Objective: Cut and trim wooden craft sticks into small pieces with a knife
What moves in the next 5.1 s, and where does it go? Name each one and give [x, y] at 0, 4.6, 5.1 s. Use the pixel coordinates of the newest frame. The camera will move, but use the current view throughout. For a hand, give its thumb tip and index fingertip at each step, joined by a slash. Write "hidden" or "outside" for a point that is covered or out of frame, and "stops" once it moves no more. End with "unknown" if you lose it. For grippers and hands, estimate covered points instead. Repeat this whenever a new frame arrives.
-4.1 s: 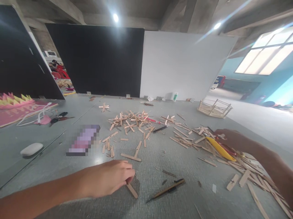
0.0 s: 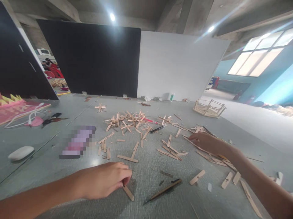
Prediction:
short wooden craft stick: [128, 192] [130, 184] [130, 184]
left hand: [120, 184]/[122, 189] [118, 176]/[137, 159] [125, 182]/[138, 166]

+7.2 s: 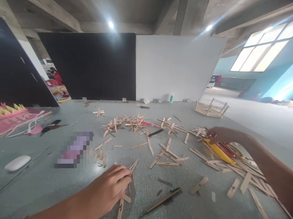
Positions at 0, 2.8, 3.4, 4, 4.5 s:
bunch of wooden craft sticks: [247, 181] [191, 189] [198, 193] [198, 193] [194, 192]
left hand: [125, 184]/[136, 185] [120, 186]/[134, 183] [119, 183]/[135, 185] [111, 180]/[133, 183] [112, 179]/[134, 182]
right hand: [206, 137]/[206, 137] outside/[193, 186] [224, 167]/[206, 156] [210, 180]/[198, 166] [197, 188]/[182, 179]

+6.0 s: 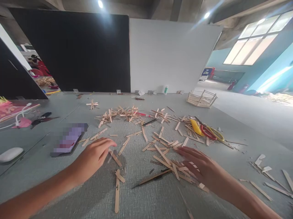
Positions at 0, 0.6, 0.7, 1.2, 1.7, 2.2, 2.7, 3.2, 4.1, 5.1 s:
notched wooden craft stick: hidden hidden [158, 143] [158, 150] [160, 155] [162, 157] [161, 161] [177, 166] hidden hidden
left hand: [109, 148]/[117, 148] [114, 157]/[124, 161] [114, 158]/[123, 164] [118, 163]/[122, 170] [118, 164]/[122, 170] [118, 163]/[123, 170] [118, 163]/[122, 171] [118, 163]/[123, 169] stops
right hand: [185, 161]/[176, 149] [166, 142]/[162, 144] [166, 140]/[163, 145] [168, 148]/[167, 151] [169, 147]/[168, 153] [170, 144]/[168, 151] [173, 149]/[169, 151] [176, 147]/[175, 156] [166, 142]/[160, 144] [162, 146]/[158, 147]

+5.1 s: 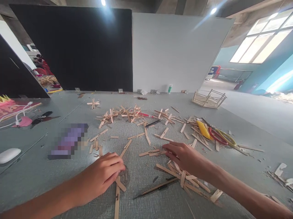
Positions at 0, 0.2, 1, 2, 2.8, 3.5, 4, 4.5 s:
long notched craft stick: [117, 198] [117, 198] [117, 198] [117, 198] [146, 180] [171, 163] [174, 162] [167, 168]
notched wooden craft stick: [157, 153] [158, 158] [129, 192] [108, 154] [117, 146] [164, 156] [172, 161] [178, 167]
left hand: [118, 169]/[125, 175] [117, 169]/[125, 175] [134, 181]/[137, 191] [114, 150]/[108, 169] [122, 148]/[120, 131] [159, 162]/[150, 143] [166, 170]/[153, 144] [174, 170]/[162, 152]
right hand: [167, 151]/[162, 152] [167, 152]/[167, 157] [142, 176]/[142, 178] [134, 183]/[128, 184] [156, 181]/[154, 179] [196, 163]/[186, 164] [189, 165]/[186, 167] [184, 171]/[180, 173]

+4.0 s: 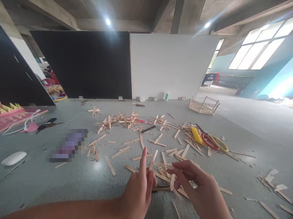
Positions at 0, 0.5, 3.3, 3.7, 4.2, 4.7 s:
long notched craft stick: [164, 166] [157, 171] [169, 198] [165, 185] [169, 193] [171, 193]
notched wooden craft stick: [153, 161] [157, 165] hidden [161, 181] [168, 184] [167, 184]
notched wooden craft stick: [141, 157] [141, 157] [139, 158] [162, 163] [165, 172] [162, 179]
left hand: [154, 172]/[144, 148] [158, 171]/[153, 156] [162, 195]/[164, 194] [161, 185]/[162, 188] [168, 193]/[167, 194] [167, 191]/[167, 193]
right hand: [173, 167]/[172, 169] [167, 171]/[166, 175] [148, 165]/[146, 171] [170, 164]/[169, 172] [173, 169]/[172, 175] [172, 177]/[175, 183]

